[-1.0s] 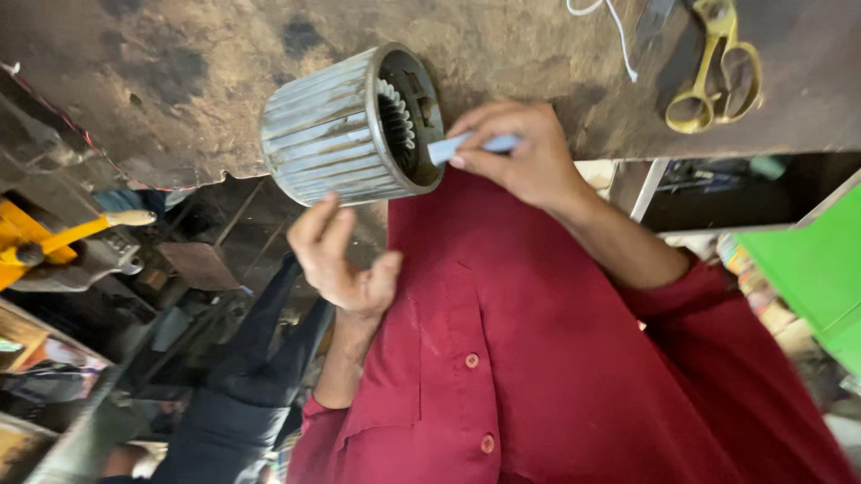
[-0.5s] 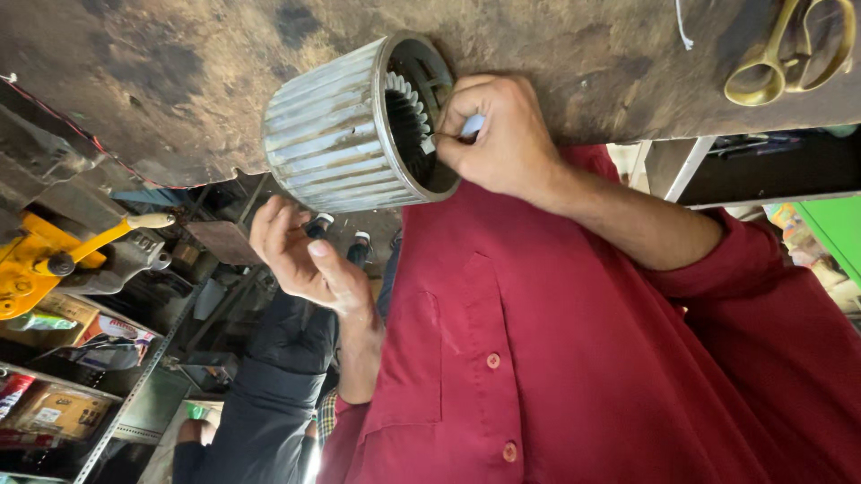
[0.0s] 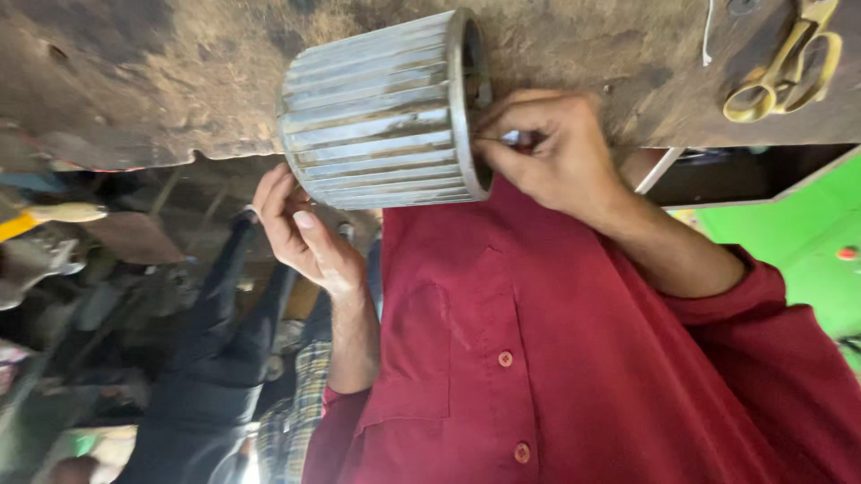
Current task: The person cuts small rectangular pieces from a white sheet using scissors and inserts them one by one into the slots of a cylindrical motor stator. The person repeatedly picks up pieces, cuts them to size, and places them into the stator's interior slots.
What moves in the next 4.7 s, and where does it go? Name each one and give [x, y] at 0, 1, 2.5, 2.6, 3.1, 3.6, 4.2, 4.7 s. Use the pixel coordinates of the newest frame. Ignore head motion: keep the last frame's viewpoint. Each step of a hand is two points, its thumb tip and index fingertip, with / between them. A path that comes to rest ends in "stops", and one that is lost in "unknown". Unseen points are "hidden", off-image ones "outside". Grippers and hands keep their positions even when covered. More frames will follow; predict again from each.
ribbed cylindrical metal motor stator: [385, 112] [436, 114] [324, 132] [328, 136] [340, 101] [337, 84] [353, 85] [353, 85]
small white insulation strip: hidden hidden outside outside outside outside [461, 191] [483, 195]
left hand: [303, 216]/[290, 177] [364, 225]/[301, 156] [306, 159]/[224, 112] [308, 160]/[228, 113] [319, 134]/[231, 81] [318, 116]/[200, 90] [450, 170]/[444, 158] [447, 205]/[450, 205]
right hand: [482, 146]/[479, 137] [537, 155]/[550, 102] [418, 164]/[413, 118] [406, 165]/[398, 124] [455, 59]/[460, 31] outside [478, 237]/[479, 211] [470, 231]/[477, 220]

